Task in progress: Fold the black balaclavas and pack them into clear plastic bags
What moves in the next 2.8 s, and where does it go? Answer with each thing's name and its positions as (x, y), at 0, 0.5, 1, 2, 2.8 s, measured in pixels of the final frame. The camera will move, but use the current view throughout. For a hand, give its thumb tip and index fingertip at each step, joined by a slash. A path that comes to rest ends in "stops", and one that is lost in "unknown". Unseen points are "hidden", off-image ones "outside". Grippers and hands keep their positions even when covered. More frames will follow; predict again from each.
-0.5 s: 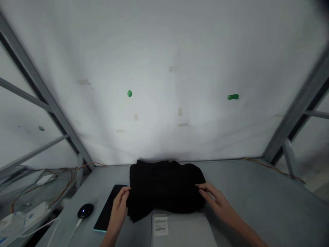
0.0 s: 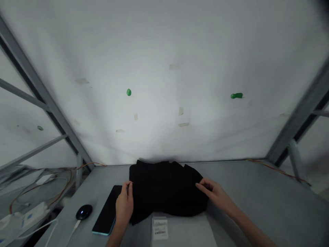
black balaclava: (167, 188) (167, 188) (166, 187) (163, 184) (160, 181)
left hand: (131, 185)/(132, 185) (137, 190)/(135, 193) (139, 189)/(142, 180) (139, 188)/(139, 183) (129, 172)/(127, 171)
right hand: (197, 183)/(201, 192) (203, 191)/(210, 200) (192, 185)/(193, 186) (173, 192)/(175, 195) (184, 180)/(180, 177)

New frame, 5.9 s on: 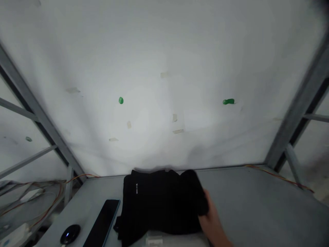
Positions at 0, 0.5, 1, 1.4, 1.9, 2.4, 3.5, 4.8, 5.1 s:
black balaclava: (193, 193) (216, 184) (166, 206) (169, 200) (165, 195) (163, 194) (160, 195) (226, 185) (226, 185)
clear plastic bag: hidden (167, 180) (169, 184) (164, 186) (163, 186) (162, 187) (159, 192) (228, 187) (228, 187)
right hand: (195, 202)/(194, 189) (219, 182)/(223, 180) (167, 230)/(159, 224) (169, 204)/(162, 191) (157, 200)/(149, 191) (157, 211)/(150, 200) (165, 202)/(161, 202) (185, 216)/(180, 214) (189, 211)/(186, 208)

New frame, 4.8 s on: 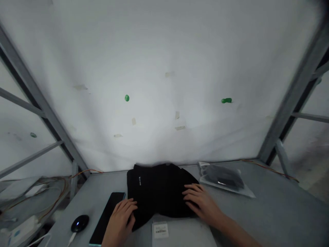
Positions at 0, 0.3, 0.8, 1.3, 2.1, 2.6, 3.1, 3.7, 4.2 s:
black balaclava: (163, 191) (164, 195) (167, 191) (161, 182) (157, 188) (166, 185) (192, 180) (197, 178) (205, 177)
left hand: (133, 212)/(140, 208) (133, 195)/(134, 194) (136, 187)/(138, 184) (139, 178)/(143, 170) (138, 192)/(140, 186) (131, 179)/(131, 174) (164, 182)/(163, 172) (166, 182)/(166, 180) (179, 182)/(173, 186)
right hand: (188, 203)/(183, 202) (191, 198)/(188, 196) (186, 183)/(184, 186) (169, 173)/(166, 165) (171, 186)/(170, 189) (192, 177)/(189, 178) (193, 184)/(191, 184) (197, 178)/(193, 180) (192, 184)/(190, 175)

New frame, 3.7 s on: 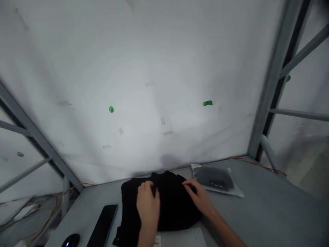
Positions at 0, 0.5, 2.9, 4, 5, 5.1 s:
black balaclava: (170, 190) (174, 189) (183, 183) (167, 221) (153, 208) (152, 210)
clear plastic bag: (179, 239) (179, 239) (157, 219) (159, 192) (154, 192) (153, 193)
left hand: (156, 191)/(156, 189) (168, 191)/(164, 195) (122, 218)/(130, 207) (148, 213)/(155, 196) (144, 223)/(149, 214) (150, 225)/(149, 210)
right hand: (185, 184)/(183, 186) (181, 191)/(180, 181) (186, 193)/(183, 183) (177, 213)/(170, 206) (156, 221)/(147, 214) (164, 222)/(154, 214)

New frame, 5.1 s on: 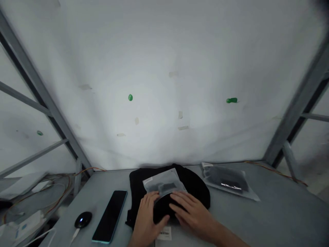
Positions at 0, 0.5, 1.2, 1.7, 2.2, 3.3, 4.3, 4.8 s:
black balaclava: (166, 198) (166, 189) (164, 185) (163, 183) (161, 186) (229, 174) stops
black balaclava: (167, 188) (167, 188) (167, 188) (167, 188) (167, 188) (167, 188) (163, 189) (160, 187)
clear plastic bag: (164, 183) (162, 179) (162, 180) (163, 180) (160, 184) (231, 175) stops
left hand: (161, 212)/(161, 198) (158, 194)/(160, 190) (151, 197)/(156, 190) (150, 198)/(154, 193) (144, 197)/(149, 193) (141, 207)/(146, 199) (135, 196)/(139, 184) (135, 189)/(139, 181)
right hand: (176, 211)/(167, 203) (176, 187)/(176, 189) (177, 184)/(177, 183) (154, 200)/(151, 195) (177, 187)/(173, 186) (195, 195)/(188, 183) (180, 186)/(174, 179) (178, 183)/(173, 183)

